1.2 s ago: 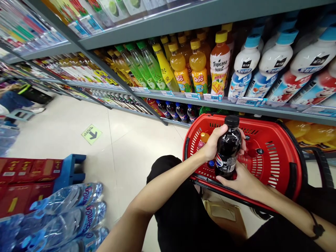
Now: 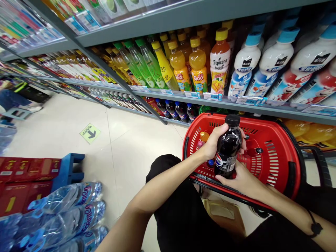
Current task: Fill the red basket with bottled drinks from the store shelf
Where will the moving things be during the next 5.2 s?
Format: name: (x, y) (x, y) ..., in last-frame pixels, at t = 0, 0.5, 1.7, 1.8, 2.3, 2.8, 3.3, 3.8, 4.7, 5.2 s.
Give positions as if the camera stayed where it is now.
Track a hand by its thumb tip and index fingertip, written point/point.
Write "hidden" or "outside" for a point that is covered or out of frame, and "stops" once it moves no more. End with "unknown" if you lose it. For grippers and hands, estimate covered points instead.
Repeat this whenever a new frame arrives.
black-label Pepsi bottle with black cap: (228, 148) (228, 148) (222, 135) (223, 134) (225, 134) (225, 135) (229, 135) (223, 135) (238, 170) (230, 162)
left hand: (226, 124)/(245, 136) (225, 124)/(245, 137) (206, 105)/(223, 100) (207, 107)/(221, 100) (204, 104)/(221, 99) (194, 102)/(215, 99) (199, 104)/(221, 106) (215, 116)/(220, 104) (240, 178)/(241, 168) (231, 174)/(235, 165)
right hand: (216, 176)/(218, 160) (216, 175)/(218, 160) (233, 153)/(225, 151) (236, 149)/(224, 154) (247, 144)/(228, 152) (234, 155)/(240, 134) (240, 154)/(252, 134) (231, 162)/(236, 140) (251, 162)/(254, 156) (250, 163)/(251, 159)

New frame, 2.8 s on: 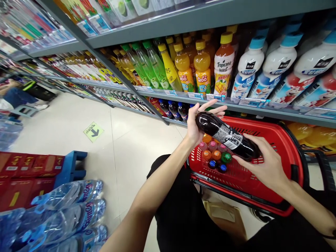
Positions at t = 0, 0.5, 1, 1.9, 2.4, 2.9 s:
black-label Pepsi bottle with black cap: (227, 135) (232, 136) (225, 135) (240, 171) (232, 164) hidden
left hand: (198, 102)/(219, 100) (203, 104)/(224, 106) (219, 116)/(223, 105) (242, 180)/(243, 169) (232, 176)/(236, 167) (235, 169)/(237, 167)
right hand: (236, 155)/(243, 135) (242, 155)/(254, 135) (233, 163)/(238, 141) (253, 163)/(255, 158) (252, 165)/(253, 161) (251, 163)/(252, 159)

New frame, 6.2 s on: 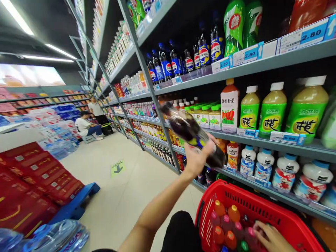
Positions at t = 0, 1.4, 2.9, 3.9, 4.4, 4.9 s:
lime Pepsi bottle with black and green label: (193, 136) (250, 221) (248, 218) stops
left hand: (215, 141)/(214, 139) (258, 220)/(255, 206) (256, 217)/(252, 203) stops
right hand: (250, 232)/(253, 234) (255, 228)/(242, 229) (252, 224)/(241, 227) (252, 227)/(240, 224) (252, 222)/(241, 227) (252, 222)/(240, 228)

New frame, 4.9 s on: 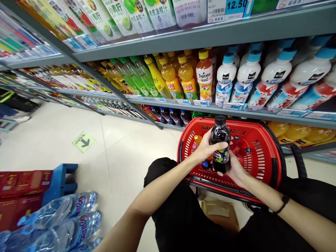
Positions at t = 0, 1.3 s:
lime Pepsi bottle with black and green label: (220, 146) (217, 137)
left hand: (231, 147)/(225, 134) (191, 116)/(209, 115)
right hand: (223, 146)/(213, 153) (227, 148)/(236, 135)

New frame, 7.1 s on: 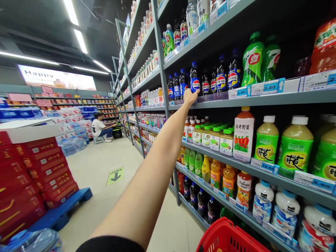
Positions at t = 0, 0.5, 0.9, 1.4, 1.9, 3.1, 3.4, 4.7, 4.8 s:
blue-label Pepsi bottle with blue cap: (195, 81) (184, 79) (203, 155) outside outside outside outside outside outside
left hand: (200, 90)/(194, 92) (196, 84)/(185, 83) (215, 160)/(212, 155) outside (253, 238)/(255, 233) (253, 244)/(255, 238) (249, 240)/(258, 244) (245, 233)/(257, 251) (245, 233)/(257, 251)

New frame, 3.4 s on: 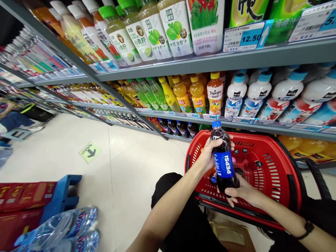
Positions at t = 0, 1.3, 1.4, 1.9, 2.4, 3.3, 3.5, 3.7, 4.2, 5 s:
right hand: (223, 192)/(219, 183) (216, 187)/(217, 175) stops

